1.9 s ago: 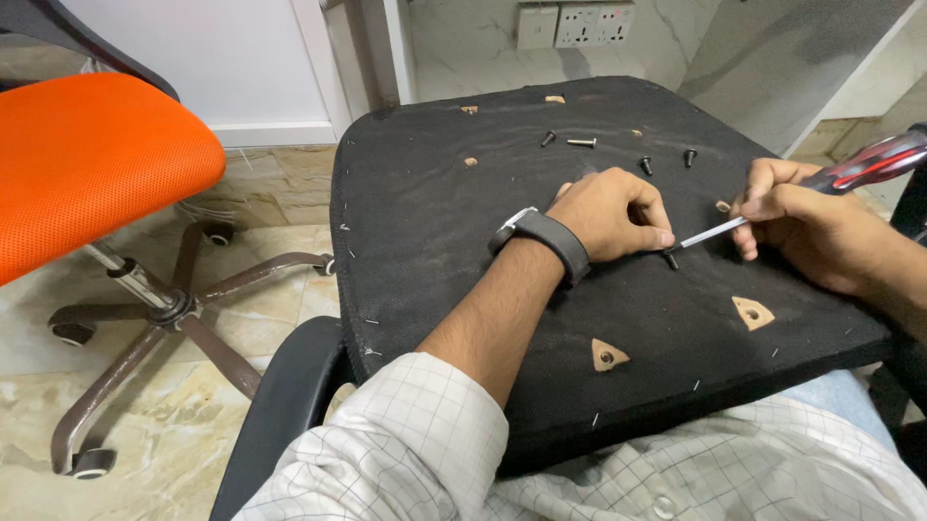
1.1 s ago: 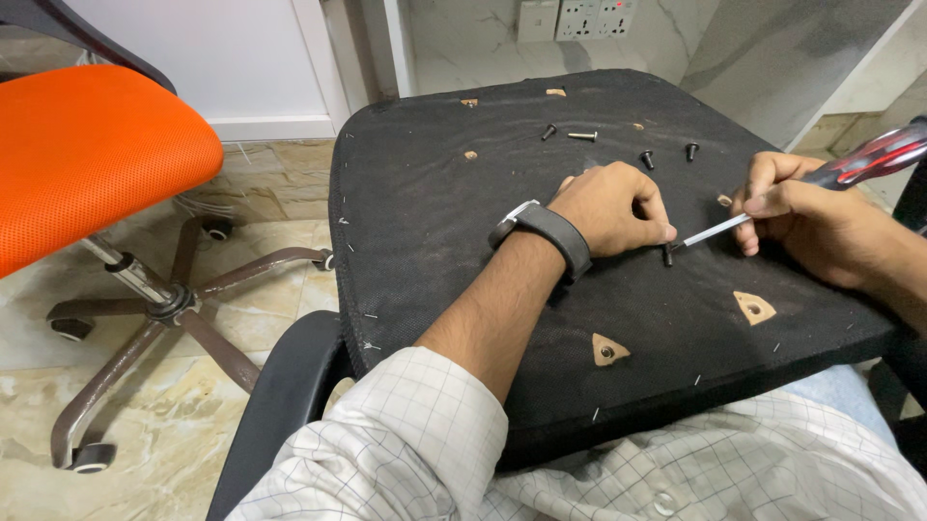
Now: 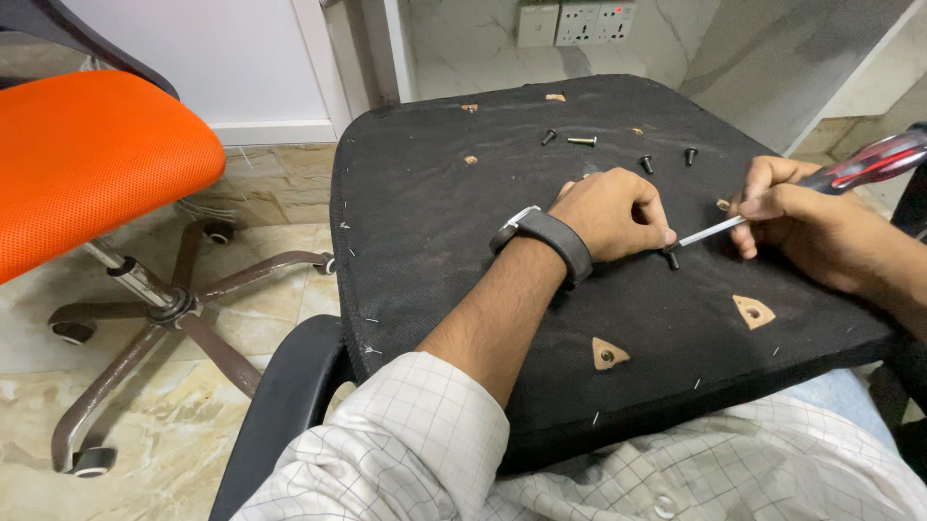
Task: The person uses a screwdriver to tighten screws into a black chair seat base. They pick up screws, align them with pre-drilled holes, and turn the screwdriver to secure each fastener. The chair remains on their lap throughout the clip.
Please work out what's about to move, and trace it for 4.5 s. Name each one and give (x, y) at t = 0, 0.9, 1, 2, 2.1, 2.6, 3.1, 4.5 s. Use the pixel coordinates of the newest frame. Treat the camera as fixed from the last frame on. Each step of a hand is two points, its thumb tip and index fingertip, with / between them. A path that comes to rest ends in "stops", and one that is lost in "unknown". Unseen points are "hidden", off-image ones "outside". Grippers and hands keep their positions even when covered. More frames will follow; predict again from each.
red and black screwdriver: (826, 181) (824, 181) (823, 181) (823, 180) (823, 179) (857, 166) (760, 224) (866, 173)
black screw: (674, 259) (673, 258) (674, 258) (675, 258) (675, 261) (668, 235) stops
left hand: (673, 242)/(655, 241) (672, 241)/(654, 239) (671, 242)/(654, 240) (670, 241)/(656, 239) (669, 243)/(657, 241) (646, 222)/(654, 218) (657, 238)/(656, 234) (658, 172)/(647, 155)
right hand: (751, 201)/(760, 210) (749, 201)/(758, 212) (751, 202)/(758, 211) (751, 200)/(761, 210) (749, 201)/(759, 212) (814, 141)/(790, 159) (688, 219)/(693, 197) (790, 143)/(749, 163)

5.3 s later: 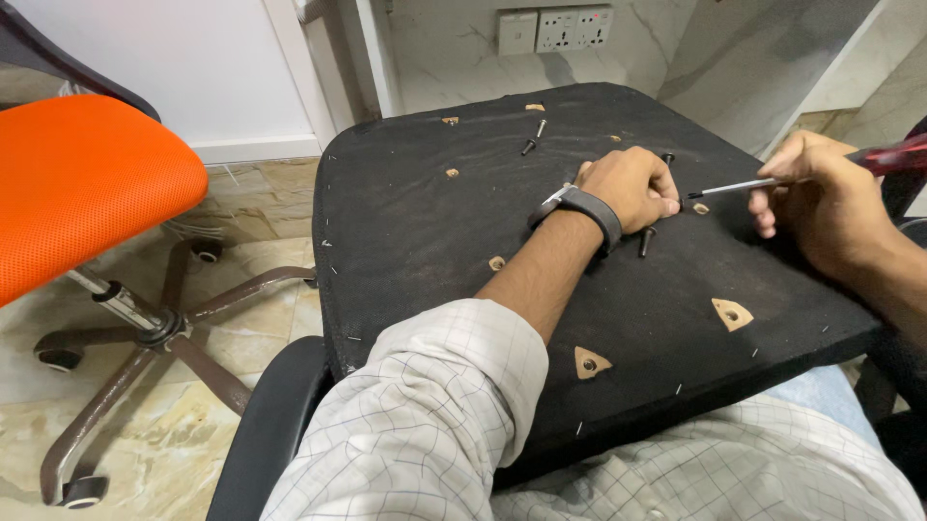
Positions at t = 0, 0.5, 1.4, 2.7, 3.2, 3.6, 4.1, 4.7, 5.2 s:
red and black screwdriver: (840, 166) (837, 169) (824, 169) (819, 171) (820, 166) (849, 159) (846, 160) (833, 165) (822, 171)
black screw: (664, 190) (680, 209) (666, 212) (668, 213) (652, 209) (652, 209) hidden hidden hidden
black screw: (668, 159) (668, 159) (668, 159) (668, 159) (668, 159) (674, 175) (682, 194) (673, 223) (675, 222)
left hand: (674, 209)/(669, 209) (664, 208)/(677, 205) (659, 213)/(672, 194) (660, 212)/(675, 196) (655, 189)/(667, 188) (669, 170)/(710, 134) (661, 192)/(676, 189) (660, 216)/(673, 211) (668, 220)/(676, 206)
right hand: (790, 165)/(770, 176) (778, 176)/(761, 183) (762, 179)/(753, 187) (752, 179)/(744, 186) (760, 167)/(753, 175) (778, 161)/(781, 169) (781, 167)/(785, 173) (767, 184)/(766, 185) (762, 183)/(751, 191)

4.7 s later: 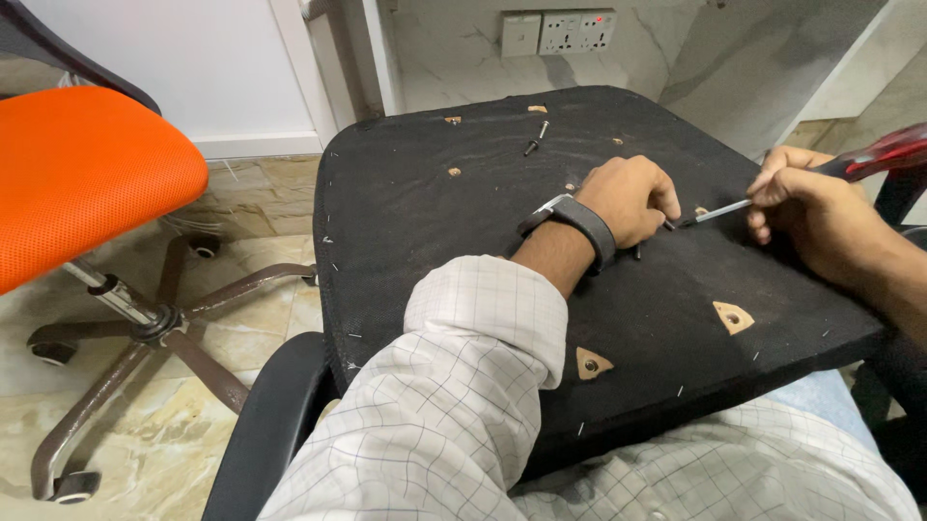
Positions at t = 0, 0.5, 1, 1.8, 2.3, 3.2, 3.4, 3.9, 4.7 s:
red and black screwdriver: (826, 174) (815, 179) (814, 179) (812, 181) (802, 192) (809, 183) stops
left hand: (658, 220)/(671, 215) (665, 223)/(674, 210) (664, 222)/(675, 210) (682, 207)/(666, 216) (667, 216)/(659, 223) (667, 214)/(677, 217) (667, 215)/(677, 219) (662, 219)/(678, 216) (659, 222)/(676, 216)
right hand: (763, 191)/(761, 191) (757, 190)/(747, 198) (760, 187)/(746, 197) (756, 195)/(746, 202) (739, 207)/(726, 212) (749, 194)/(739, 200) stops

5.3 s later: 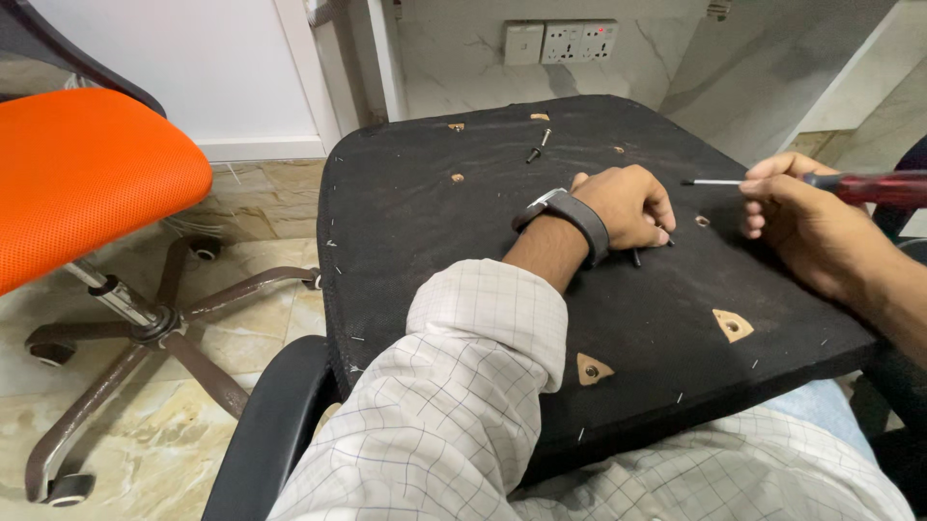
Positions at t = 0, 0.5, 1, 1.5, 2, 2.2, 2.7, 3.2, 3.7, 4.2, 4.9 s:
red and black screwdriver: (823, 184) (822, 152) (804, 139) (808, 142) (723, 146) (674, 169) (653, 179) (631, 183) (630, 191) (630, 191) (597, 188)
black chair seat: (565, 274) (565, 274) (557, 256) (579, 237) (563, 249) stops
black screw: (668, 240) (609, 221) (609, 221) (609, 221) (609, 221) hidden hidden hidden hidden hidden hidden
black screw: hidden hidden hidden hidden (551, 308) (546, 305) (552, 317) (534, 318) (536, 320) (540, 314) hidden
left hand: (664, 245)/(666, 234) (583, 187)/(588, 178) (441, 315)/(441, 307) (480, 280)/(487, 262) (557, 321)/(559, 302) (551, 320)/(553, 298) (547, 333)/(550, 313) (543, 337)/(531, 314) (543, 340)/(532, 319) (551, 327)/(534, 320) (556, 344)/(535, 330)
right hand: (749, 185)/(756, 180) (788, 142)/(757, 171) (769, 149)/(752, 184) (791, 151)/(777, 193) (680, 184)/(652, 222) (636, 209)/(607, 244) (622, 221)/(595, 254) (600, 230)/(579, 253) (592, 238)/(572, 263) (588, 240)/(576, 261) (572, 259)/(561, 270)

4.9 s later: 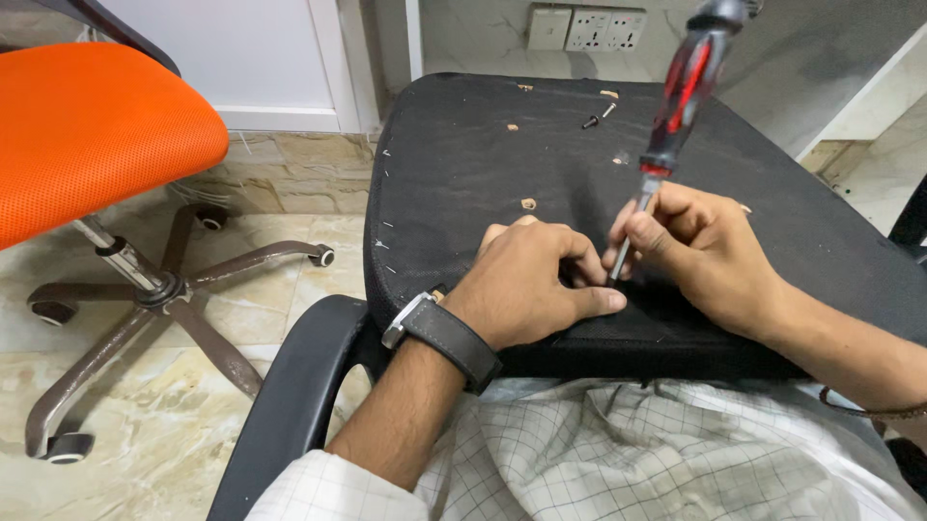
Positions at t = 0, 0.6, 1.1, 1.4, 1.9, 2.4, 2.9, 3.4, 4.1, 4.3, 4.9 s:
red and black screwdriver: (662, 151) (696, 153) (700, 156) (700, 154) (715, 161) (717, 159) (705, 156) (704, 154) (701, 157) (702, 155) (692, 152)
left hand: (617, 300)/(593, 288) (610, 280)/(602, 270) (613, 276)/(590, 276) (597, 298)/(582, 274) (597, 305)/(577, 286) (596, 305)/(576, 287) (597, 301)/(577, 283) stops
right hand: (632, 221)/(617, 234) (638, 222)/(618, 232) (652, 215)/(617, 224) (651, 216)/(626, 229) (648, 218)/(637, 226) (651, 220)/(633, 235) (664, 206)/(621, 223) (648, 214)/(620, 221) (656, 211)/(619, 223) (646, 215)/(626, 232) (649, 212)/(619, 230)

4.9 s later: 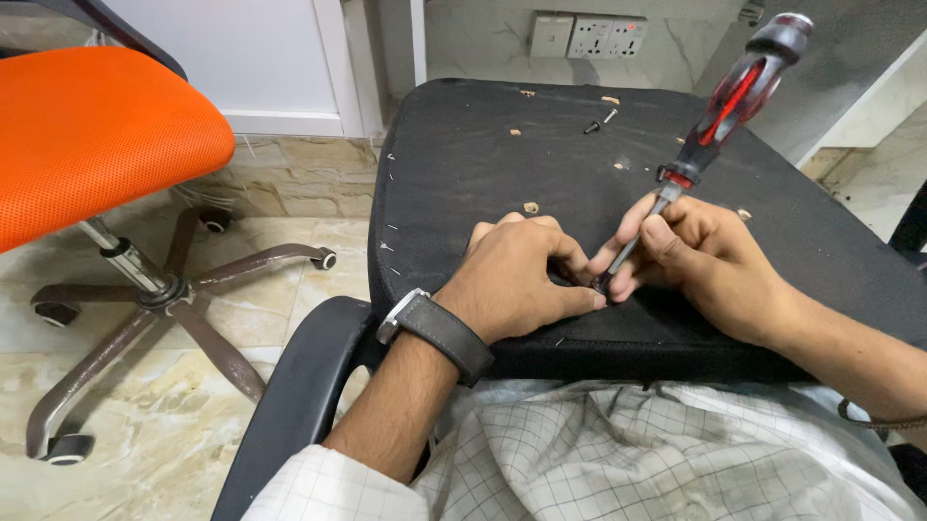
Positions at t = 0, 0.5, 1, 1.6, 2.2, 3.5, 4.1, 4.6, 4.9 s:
red and black screwdriver: (692, 159) (696, 165) (695, 162) (721, 183) (708, 169) (711, 167) (662, 161) (668, 157) (676, 154)
left hand: (598, 306)/(581, 284) (600, 308)/(580, 284) (604, 307)/(579, 293) (600, 306)/(581, 285) (604, 311)/(583, 293) (608, 304)/(577, 286) (604, 306)/(585, 293) (605, 308)/(600, 287) (595, 297)/(599, 287)
right hand: (650, 219)/(620, 236) (660, 208)/(627, 230) (644, 221)/(633, 241) (635, 238)/(631, 243) (646, 228)/(639, 241) (655, 227)/(616, 239) (641, 230)/(627, 242) (636, 231)/(623, 232) (637, 227)/(624, 227)

